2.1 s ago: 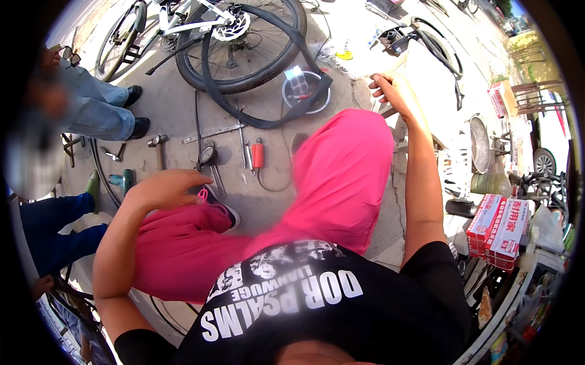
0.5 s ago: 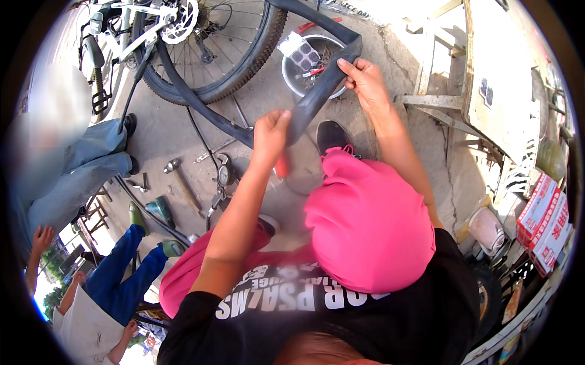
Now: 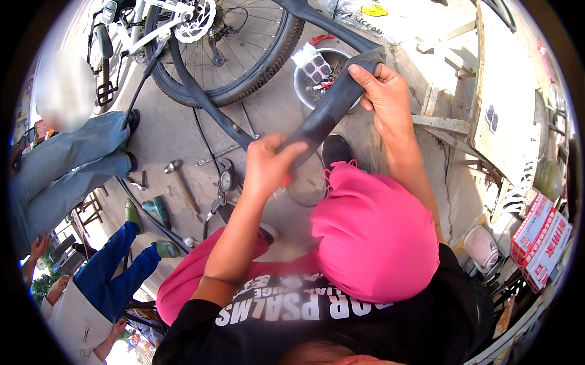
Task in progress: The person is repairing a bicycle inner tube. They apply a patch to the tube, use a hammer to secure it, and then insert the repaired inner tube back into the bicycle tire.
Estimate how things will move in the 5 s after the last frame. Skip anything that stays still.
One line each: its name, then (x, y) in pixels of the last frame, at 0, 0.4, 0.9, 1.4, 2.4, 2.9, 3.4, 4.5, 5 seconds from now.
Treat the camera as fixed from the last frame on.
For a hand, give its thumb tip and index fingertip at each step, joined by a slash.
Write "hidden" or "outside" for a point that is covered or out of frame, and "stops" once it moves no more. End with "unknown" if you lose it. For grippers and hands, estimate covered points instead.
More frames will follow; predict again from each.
black bicycle inner tube: (329, 111) (331, 128) (328, 133) (328, 134) (332, 129) (337, 130) (338, 134) (336, 86) (331, 118)
left hand: (304, 146)/(296, 152) (289, 169)/(295, 171) (284, 184)/(290, 179) (280, 159)/(295, 172) (303, 166)/(283, 168) (301, 167)/(296, 169) (302, 176)/(289, 171) (313, 97)/(311, 97) (291, 150)/(294, 148)
right hand: (354, 68)/(358, 75) (371, 65)/(368, 78) (372, 67)/(366, 81) (373, 66)/(367, 71) (376, 85)/(369, 80) (374, 86)/(369, 73) (380, 95)/(374, 73) (362, 63)/(367, 59) (427, 136)/(424, 121)

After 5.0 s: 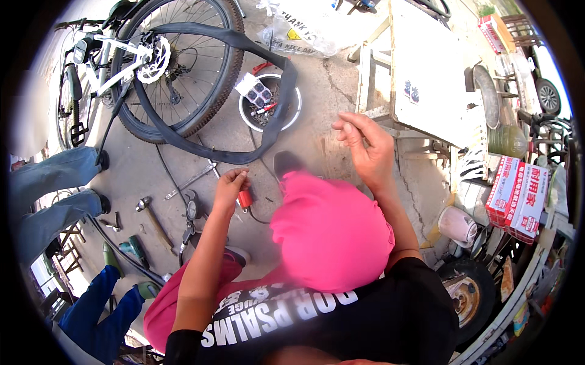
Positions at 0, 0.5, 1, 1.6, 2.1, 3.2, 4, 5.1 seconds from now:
tire patch with orange underside: (415, 95) (406, 82) (400, 84) (225, 230) (231, 207) (239, 209) (227, 209) (232, 216)
left hand: (244, 171)/(248, 170) (242, 185)/(248, 184) (205, 200)/(215, 191) (208, 240)/(222, 229) (217, 205)/(225, 206) (231, 223)/(236, 219) (227, 217)/(226, 214) (224, 222)/(233, 220)
right hand: (350, 124)/(344, 112) (410, 89)/(415, 74) (410, 87)/(406, 82) (231, 238)/(227, 226) (232, 217)/(229, 207) (242, 207)/(237, 205) (234, 223)/(230, 213) (238, 218)/(233, 216)

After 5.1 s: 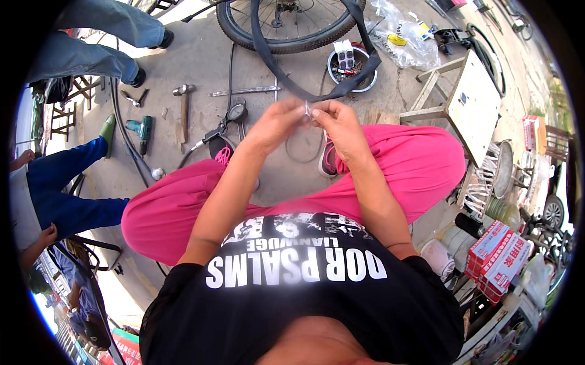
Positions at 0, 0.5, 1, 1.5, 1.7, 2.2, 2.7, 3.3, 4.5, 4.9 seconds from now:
black bicycle inner tube: (348, 86) (348, 86) (348, 86) (348, 86) (348, 86) (348, 86) (348, 86) (348, 86) (371, 50) (375, 56)
tire patch with orange underside: (308, 110) (308, 109) (315, 110) (316, 103) (316, 102) (323, 99) (324, 99) (370, 86) (371, 97) (331, 100)
silver foil patch backing: hidden hidden hidden (307, 102) (306, 102) (310, 102) (308, 102) (258, 108) (274, 151) (274, 151)
left hand: (306, 107)/(310, 112) (306, 109)/(308, 113) (307, 109)/(317, 110) (303, 99)/(311, 100) (303, 102)/(311, 101) (301, 103)/(307, 101) (296, 100)/(302, 101) (257, 111)/(255, 113) (338, 81)/(338, 86) (332, 84)/(334, 90)
right hand: (315, 112)/(310, 110) (314, 112)/(312, 110) (324, 113)/(320, 113) (326, 104)/(320, 105) (326, 102)/(322, 104) (329, 108)/(324, 105) (335, 101)/(331, 98) (390, 94)/(389, 91) (380, 99)/(379, 97) (338, 104)/(336, 103)

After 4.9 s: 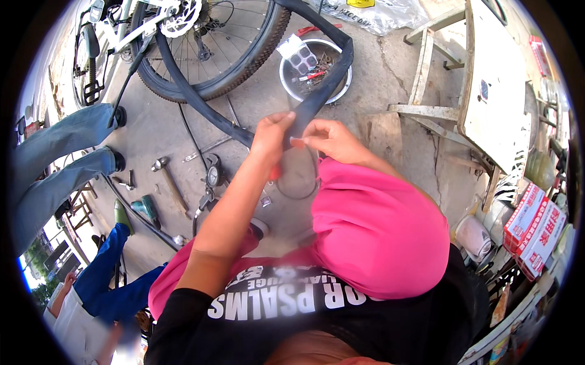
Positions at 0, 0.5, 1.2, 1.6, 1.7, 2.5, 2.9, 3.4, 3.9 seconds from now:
black bicycle inner tube: (313, 104) (326, 104) (331, 109) (338, 104) (340, 102) (334, 91) (314, 105) (305, 110) (311, 112)
tire patch with orange underside: (297, 141) (301, 152) (304, 152) (310, 153) (310, 153) (340, 72) (336, 88) (333, 87) (350, 94)
left hand: (294, 113)/(299, 118) (302, 117)/(302, 126) (297, 102)/(307, 112) (326, 110)/(322, 90) (323, 120)/(323, 88) (306, 126)/(296, 86) (298, 148)/(302, 96) (295, 146)/(320, 97) (302, 150)/(325, 98)
right hand: (308, 143)/(305, 142) (311, 151)/(310, 147) (315, 152)/(314, 148) (320, 153)/(320, 154) (320, 154)/(319, 152) (356, 73)/(350, 69) (352, 88)/(345, 83) (349, 85)/(343, 82) (363, 91)/(358, 89)

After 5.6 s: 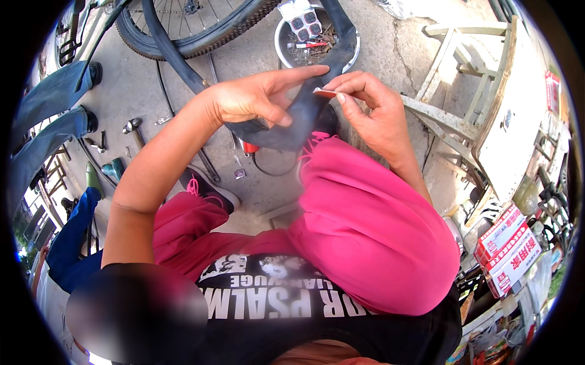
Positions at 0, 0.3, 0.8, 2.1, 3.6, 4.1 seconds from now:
black bicycle inner tube: (308, 102) (309, 100) (308, 101) (301, 100) (316, 81) (314, 85)
left hand: (286, 130)/(322, 76) (287, 127)/(321, 71) (286, 126)/(321, 71) (281, 121)/(319, 68) (294, 118)/(326, 63) (298, 118)/(329, 64)
right hand: (343, 95)/(338, 94) (344, 94)/(342, 90) (341, 95)/(339, 91) (329, 113)/(329, 105) (315, 102)/(320, 74) (316, 89)/(321, 84)

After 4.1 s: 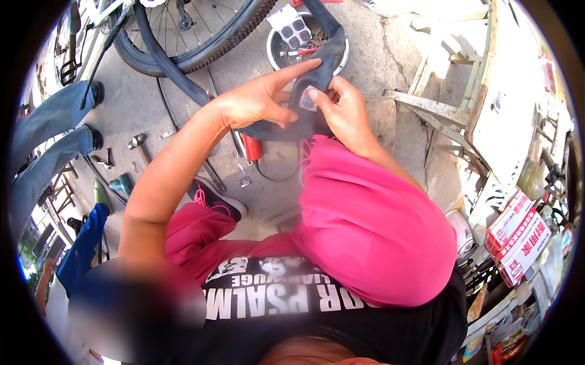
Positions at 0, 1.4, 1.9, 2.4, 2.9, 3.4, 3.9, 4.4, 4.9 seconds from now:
black bicycle inner tube: (306, 89) (308, 90) (303, 79) (314, 74) (315, 73) (316, 63) (307, 68) (292, 97) (289, 137)
dark tire patch on foil: (498, 102) hidden hidden hidden hidden hidden hidden (483, 86) (488, 73)
left hand: (293, 122)/(318, 68) (296, 112)/(292, 110) (289, 71)/(310, 80) (307, 89)/(311, 90) (302, 87)/(304, 90) (303, 81)/(296, 81) (288, 74)/(270, 75) (231, 111)/(237, 112) (190, 144)/(204, 140)
right hand: (309, 94)/(313, 88) (328, 62)/(326, 56) (332, 38)/(323, 30) (332, 42)/(330, 41) (334, 41)/(330, 37) (338, 42)/(342, 41) (494, 97)/(500, 95) (479, 71)/(482, 70) (491, 59)/(491, 63)

